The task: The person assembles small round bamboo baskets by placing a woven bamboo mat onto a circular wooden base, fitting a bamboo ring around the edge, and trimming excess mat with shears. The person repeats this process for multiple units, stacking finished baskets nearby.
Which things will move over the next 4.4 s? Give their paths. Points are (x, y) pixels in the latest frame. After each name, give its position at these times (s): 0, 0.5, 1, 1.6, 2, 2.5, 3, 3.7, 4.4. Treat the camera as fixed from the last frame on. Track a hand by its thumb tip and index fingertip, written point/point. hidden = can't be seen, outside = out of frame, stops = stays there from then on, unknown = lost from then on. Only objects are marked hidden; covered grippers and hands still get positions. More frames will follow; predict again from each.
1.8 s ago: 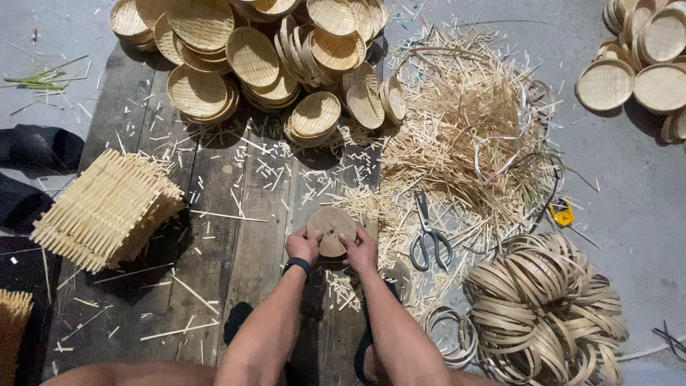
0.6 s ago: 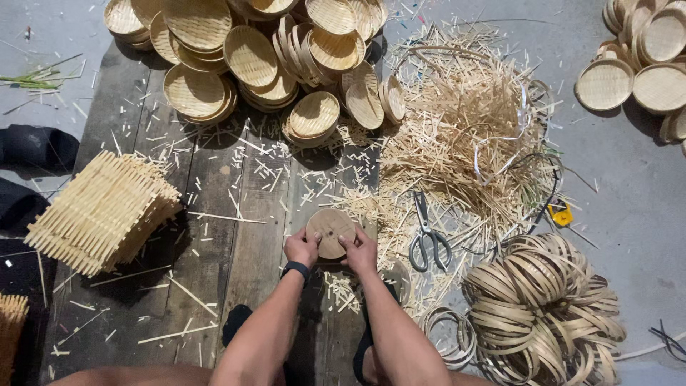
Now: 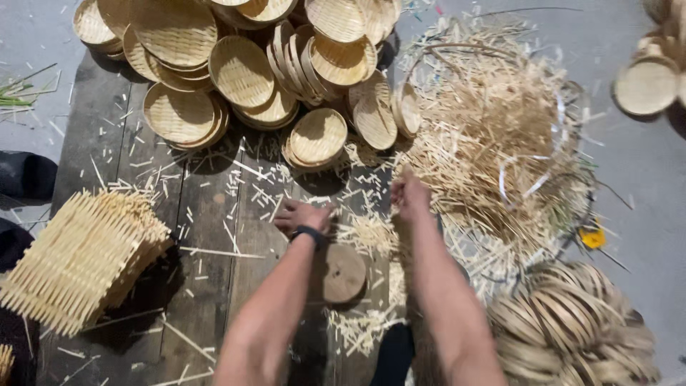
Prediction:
small nested bamboo baskets: (406, 109) (407, 115) (414, 116) (367, 128) (365, 139) (371, 144) (406, 53) (370, 19) (370, 19)
small round bamboo basket: (374, 122) (374, 122) (374, 122) (374, 122) (374, 122) (374, 122) (374, 122) (374, 122) (353, 17)
left hand: (337, 204)/(280, 199) (346, 195)/(275, 202) (345, 202)/(281, 210) (346, 211)/(306, 221) (345, 225)/(334, 234) (346, 220)/(325, 231) (345, 217)/(325, 227) (338, 231)/(325, 240) (344, 215)/(292, 224)
right hand: (408, 165)/(399, 175) (415, 149)/(414, 150) (419, 144)/(414, 144) (370, 144)/(380, 144) (370, 154)/(374, 150) (376, 151)/(378, 150) (407, 73)/(415, 69) (396, 129)/(406, 133) (374, 48)/(378, 56)

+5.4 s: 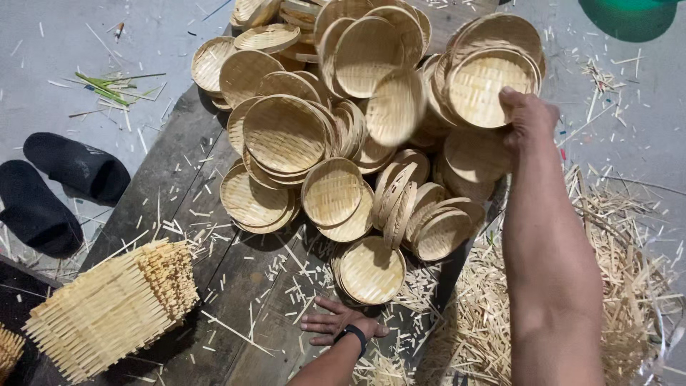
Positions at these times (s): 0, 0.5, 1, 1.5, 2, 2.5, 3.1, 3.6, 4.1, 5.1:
small round bamboo basket: (491, 88) (515, 100) hidden hidden hidden hidden hidden hidden hidden hidden
woven bamboo mat: hidden hidden hidden (113, 285) (105, 257) (99, 229) (222, 281) (333, 380) (394, 379) (322, 381)
pale woven bamboo mat: hidden hidden hidden hidden hidden hidden hidden hidden (282, 298) (231, 264)
left hand: (384, 329)/(313, 300) (386, 330)/(313, 299) (384, 341)/(332, 307) (166, 340)/(155, 333) (79, 311)/(63, 313) (60, 287)/(54, 278) (165, 345)/(157, 339) outside/(292, 378) (224, 340)/(231, 341) outside
right hand: (506, 86)/(511, 87) (531, 115)/(544, 118) (508, 360)/(517, 345) outside outside outside outside outside outside outside

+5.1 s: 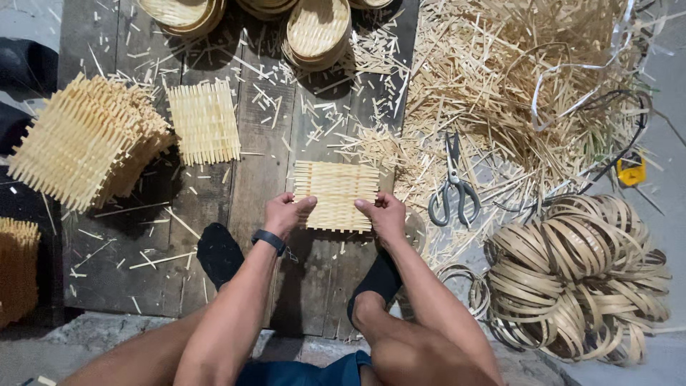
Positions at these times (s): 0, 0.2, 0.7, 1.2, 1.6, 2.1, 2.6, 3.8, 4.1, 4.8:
bunch of thin bamboo rings: (461, 291) (461, 291) (461, 291) (461, 291) (461, 291) (486, 244) (517, 195) (501, 180) stops
single bamboo ring: hidden hidden hidden hidden hidden hidden hidden (380, 284) (369, 267) (344, 221)
left hand: (314, 198)/(307, 199) (317, 216)/(312, 209) (328, 228)/(326, 225) (331, 230)/(331, 233) (347, 239)/(348, 240) (354, 260)/(349, 252) (344, 257)/(339, 248) (348, 171)/(347, 229) (332, 168)/(344, 216) (323, 168)/(315, 186)
right hand: (358, 203)/(365, 200) (359, 202)/(365, 199) (359, 202)/(367, 200) (431, 211)/(448, 202) (451, 298)/(466, 298) (472, 242)/(478, 239) (507, 198)/(509, 199) (363, 240)/(360, 230) (345, 217)/(349, 209) (375, 175)/(385, 200)

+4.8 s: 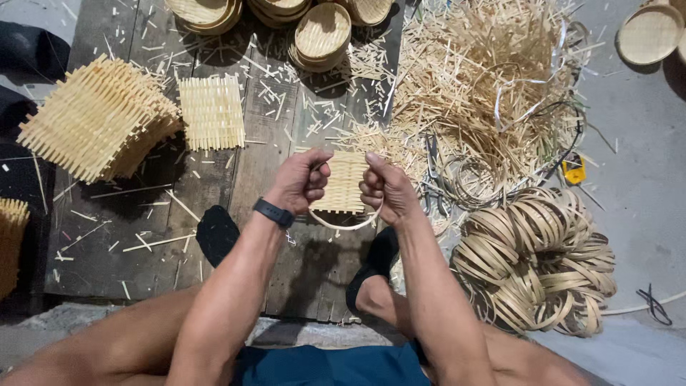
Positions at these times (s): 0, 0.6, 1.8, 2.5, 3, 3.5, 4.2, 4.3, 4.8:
single bamboo ring: (345, 195) (342, 191) (326, 181) (328, 182) (328, 179) (334, 177) (331, 182) stops
left hand: (328, 150)/(321, 165) (320, 152)/(313, 165) (301, 175)/(297, 171) (301, 181)/(295, 175) (331, 156)/(329, 152) (329, 152)/(331, 148) (329, 155)/(331, 150) (329, 153)/(331, 148) (327, 151)/(326, 153)
right hand: (372, 155)/(380, 176) (374, 151)/(379, 172) (354, 179)/(358, 175) (355, 178)/(358, 174) (353, 178)/(356, 174) (331, 197)/(328, 213) (328, 205)/(329, 209) (327, 206)/(326, 212) (324, 208)/(317, 215)

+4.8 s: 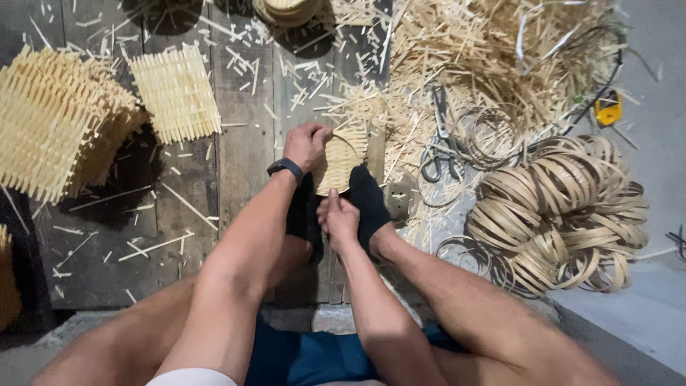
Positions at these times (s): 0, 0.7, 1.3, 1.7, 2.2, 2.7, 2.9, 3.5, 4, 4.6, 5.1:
round wooden base with block handle: hidden hidden hidden hidden (347, 175) (349, 180) (357, 172) (360, 163) (372, 164) (376, 166) (378, 168)
woven bamboo mat: (341, 161) (338, 166) (336, 167) (331, 168) (356, 196) (361, 162) (365, 154) (364, 142) (375, 145) (375, 144) (379, 149)
single bamboo ring: (337, 163) (333, 169) (334, 168) (329, 168) (338, 163) (350, 155) (356, 149) (359, 137) (368, 139) (370, 140) (374, 143)
grey metal shears: (442, 137) (442, 137) (442, 137) (442, 137) (442, 137) (442, 137) (447, 149) (424, 173) (416, 167) (409, 162) (409, 164)
left hand: (326, 129)/(326, 129) (329, 134)/(325, 136) (324, 133)/(316, 145) (321, 133)/(315, 142) (331, 204)/(334, 198) (359, 197)/(336, 159) (358, 192)/(354, 152) (367, 178)/(349, 145) (368, 178)/(365, 144) (378, 178)/(374, 145) (384, 183)/(368, 144)
right hand: (331, 191)/(324, 199) (358, 152)/(361, 152) (359, 161)/(359, 155) (357, 164)/(360, 160) (458, 208)/(464, 189) (481, 170)/(483, 170) (441, 180)/(457, 168) (421, 195)/(436, 189) (428, 180)/(437, 170) (416, 179)/(434, 163) (417, 179)/(433, 166)

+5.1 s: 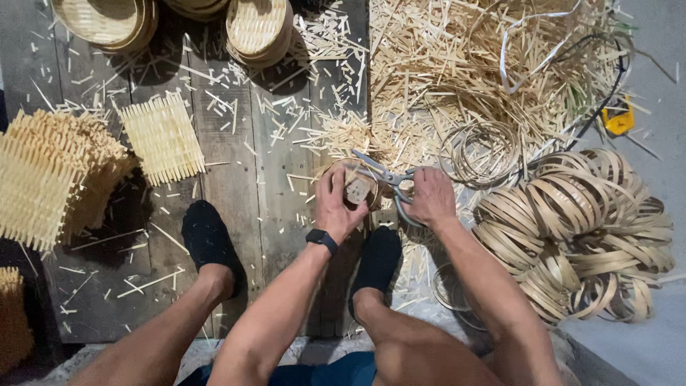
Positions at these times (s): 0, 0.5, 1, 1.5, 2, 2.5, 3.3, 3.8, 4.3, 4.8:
round wooden base with block handle: (354, 188) (356, 190) (346, 187) (338, 185) (337, 183) (338, 188) (341, 189) (338, 192) (346, 209) (340, 200)
woven bamboo mat: (350, 169) (348, 169) (342, 168) (338, 165) (338, 165) (340, 167) (357, 191) (346, 172) (348, 184) (339, 219)
single bamboo ring: (347, 163) (345, 163) (340, 162) (335, 159) (334, 159) (335, 161) (363, 192) (339, 165) (347, 179) (339, 203)
grey metal shears: (392, 180) (395, 181) (393, 183) (399, 183) (393, 181) (398, 177) (383, 182) (422, 161) stops
left hand: (361, 203)/(340, 166) (349, 212)/(357, 165) (351, 204)/(339, 171) (349, 209)/(346, 178) (351, 204)/(348, 180) (349, 205)/(335, 170) (346, 203)/(329, 165) (320, 172)/(317, 170) (335, 180)/(337, 174) (312, 191)/(322, 196)
right hand: (403, 194)/(419, 180) (407, 195)/(420, 181) (404, 195)/(417, 185) (410, 194)/(418, 182) (409, 190)/(416, 182) (410, 187)/(420, 178) (396, 196)/(407, 180) (416, 188)/(440, 170) (368, 194)/(371, 187) (369, 204)/(369, 202)

